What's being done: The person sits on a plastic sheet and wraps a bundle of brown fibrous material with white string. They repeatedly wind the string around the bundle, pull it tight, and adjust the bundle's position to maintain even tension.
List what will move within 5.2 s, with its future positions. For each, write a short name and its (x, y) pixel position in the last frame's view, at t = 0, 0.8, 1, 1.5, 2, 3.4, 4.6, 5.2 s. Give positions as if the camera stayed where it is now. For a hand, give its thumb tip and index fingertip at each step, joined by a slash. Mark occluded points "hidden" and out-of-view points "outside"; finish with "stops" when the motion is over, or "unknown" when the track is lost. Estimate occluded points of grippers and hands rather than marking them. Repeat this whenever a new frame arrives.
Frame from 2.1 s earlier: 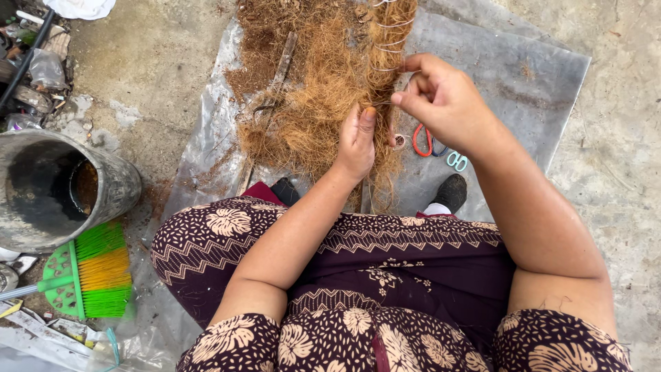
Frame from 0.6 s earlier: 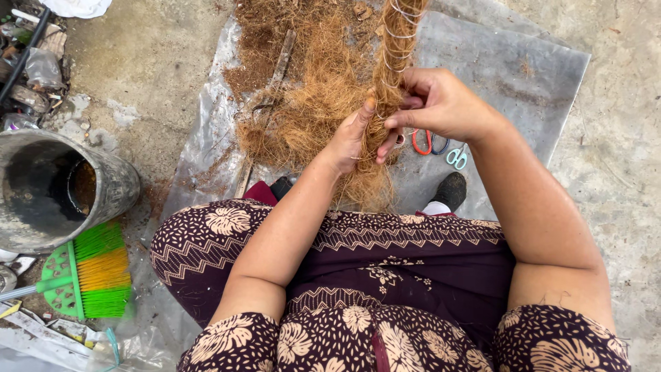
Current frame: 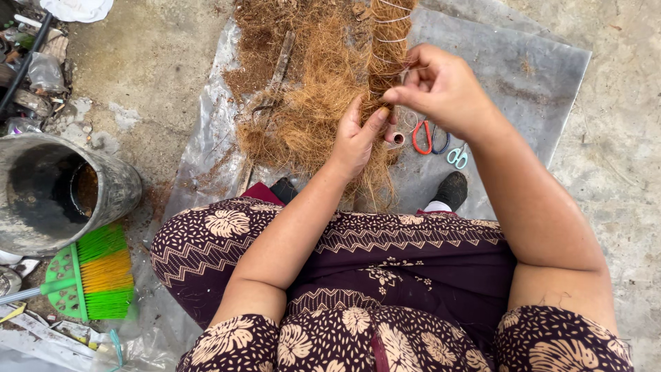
coconut fiber-wrapped stick: (386, 67) (372, 66) (375, 67) (381, 66) (378, 70) (365, 66) (380, 65) (368, 66)
white string: (384, 97) (378, 96) (378, 95) (384, 95) (386, 108) (385, 82) (376, 95) (380, 98)
left hand: (385, 111)/(387, 98) (373, 105)/(377, 96) (377, 106)/(381, 96) (380, 115)/(382, 99) (371, 115)/(384, 115) (359, 101)/(375, 100) (372, 106)/(386, 104) (351, 102)/(381, 103)
right hand: (387, 93)/(400, 75) (387, 108)/(407, 106) (391, 97)/(417, 105) (387, 99)/(415, 105) (392, 113)/(400, 103) (393, 84)/(393, 83) (372, 101)/(382, 75) (388, 98)/(393, 97)

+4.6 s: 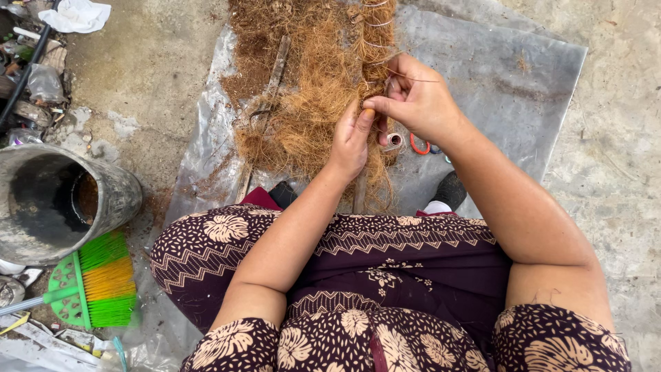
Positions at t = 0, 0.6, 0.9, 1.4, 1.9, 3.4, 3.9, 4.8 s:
white string: (372, 97) (376, 100) (382, 120) (373, 96) (378, 102) (370, 101) (376, 98) (375, 96)
left hand: (369, 108)/(383, 105) (348, 105)/(377, 105) (351, 112)/(386, 141) (373, 116)/(388, 102) (358, 107)/(377, 106) (363, 110)/(379, 101) (351, 107)/(373, 104) (367, 110)/(385, 103)
right hand: (368, 103)/(378, 76) (385, 100)/(389, 98) (385, 126)/(384, 109) (371, 99)/(391, 82) (386, 107)/(401, 104) (373, 96)/(382, 73) (383, 96)/(395, 96) (376, 95)/(395, 85)

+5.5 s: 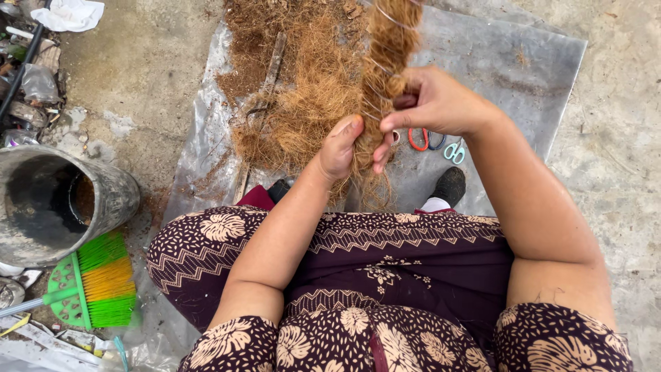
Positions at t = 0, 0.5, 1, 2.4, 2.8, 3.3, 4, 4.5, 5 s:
coconut fiber-wrapped stick: (382, 74) (407, 74) (413, 77) (403, 72) (399, 67) (401, 78) (398, 76) stops
white string: (379, 118) (397, 98) (407, 102) (397, 85) (388, 85) (398, 98) (392, 102) (395, 91) (389, 97)
left hand: (359, 117)/(385, 140) (357, 110)/(381, 95) (369, 133)/(382, 113) (375, 122)/(372, 117) (367, 119)/(365, 116) (367, 114)/(386, 119) (382, 115)/(382, 81) (378, 117)/(375, 86) (393, 129)/(375, 89)
right hand: (387, 127)/(374, 103) (404, 108)/(388, 82) (416, 112)/(391, 90) (406, 87)/(385, 71) (399, 92)/(377, 75) (408, 103)/(383, 81) (400, 107)/(380, 91) (402, 96)/(382, 77) (400, 100)/(380, 87)

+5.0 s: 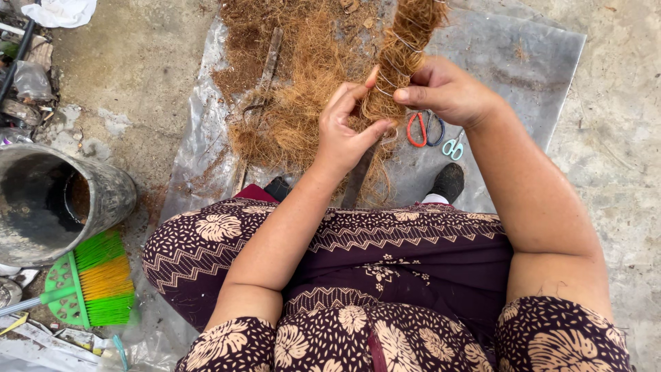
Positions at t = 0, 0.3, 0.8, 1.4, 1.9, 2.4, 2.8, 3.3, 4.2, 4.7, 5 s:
coconut fiber-wrapped stick: (396, 68) (387, 69) (397, 73) (395, 74) (371, 67) (371, 71) (376, 76) (380, 65) (371, 67) (379, 75) (387, 63)
white string: (387, 93) (382, 98) (388, 104) (385, 112) (375, 109) (374, 108) (375, 132) (364, 96) (375, 95) (370, 133) (364, 95)
left hand: (391, 125)/(373, 85) (389, 117)/(375, 94) (353, 102)/(371, 83) (383, 125)/(378, 83) (369, 116)/(368, 88) (364, 124)/(377, 101) (355, 139)/(379, 147) (366, 114)/(381, 93) (375, 113)/(372, 88) (363, 149)/(394, 110) (375, 112)/(376, 95)
right hand: (398, 96)/(378, 83) (391, 110)/(373, 89) (394, 119)/(377, 94) (393, 123)/(378, 100) (380, 116)/(406, 97) (382, 111)/(392, 97) (377, 139)/(376, 131) (362, 101)/(410, 98) (382, 98)/(402, 100) (370, 137)/(368, 111) (367, 96)/(374, 58)

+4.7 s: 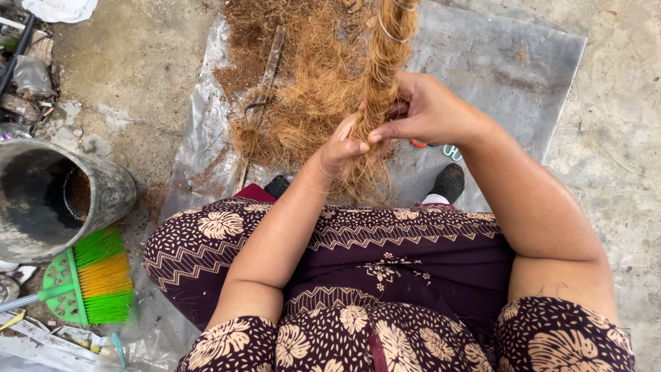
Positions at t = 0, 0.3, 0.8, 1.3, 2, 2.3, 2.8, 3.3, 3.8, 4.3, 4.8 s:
coconut fiber-wrapped stick: (382, 74) (390, 63) (358, 64) (399, 75) (357, 62) (367, 66) (387, 71) (370, 66) (375, 74) (386, 64) (377, 65)
white string: (372, 132) (367, 94) (378, 79) (388, 127) (369, 92) (376, 92) (374, 120) (379, 92) (378, 122) (370, 95) (375, 102)
left hand: (365, 149)/(396, 110) (377, 112)/(379, 95) (354, 97)/(356, 84) (367, 121)/(392, 134) (344, 95)/(362, 85) (345, 98)/(376, 102) (360, 105)/(386, 130) (353, 102)/(378, 99) (344, 107)/(379, 131) (356, 117)/(383, 101) (363, 107)/(381, 103)
right hand: (373, 136)/(370, 110) (370, 95)/(378, 57) (392, 79)/(392, 75) (393, 132)/(376, 111) (380, 99)/(402, 102) (380, 97)/(395, 101) (377, 121)/(371, 101) (387, 93)/(396, 90) (382, 127)/(404, 110) (373, 101)/(382, 76) (380, 109)/(401, 104)

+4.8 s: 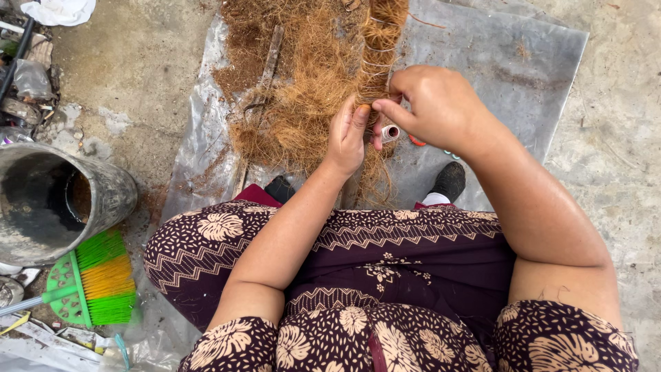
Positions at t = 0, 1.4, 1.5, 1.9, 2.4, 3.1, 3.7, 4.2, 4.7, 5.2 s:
coconut fiber-wrapped stick: (376, 64) (371, 66) (373, 66) (393, 77) (372, 65) (367, 67) (388, 69) (374, 69) (388, 75) (375, 68)
white string: (374, 101) (376, 100) (377, 102) (381, 130) (369, 105) (380, 107) (376, 113) (376, 111) (379, 128) (376, 109)
left hand: (362, 106)/(380, 102) (351, 99)/(375, 103) (348, 102)/(376, 102) (352, 108)/(382, 108) (351, 99)/(376, 101) (341, 97)/(382, 107) (358, 97)/(389, 95) (345, 97)/(381, 114) (353, 101)/(393, 108) (356, 102)/(380, 93)
right hand: (379, 109)/(400, 103) (383, 105)/(399, 104) (383, 106)/(397, 108) (387, 136)/(385, 120) (371, 108)/(385, 84) (384, 105)/(399, 99) (379, 115)/(375, 82) (381, 112)/(397, 102) (380, 129)/(377, 104) (381, 112)/(389, 85)

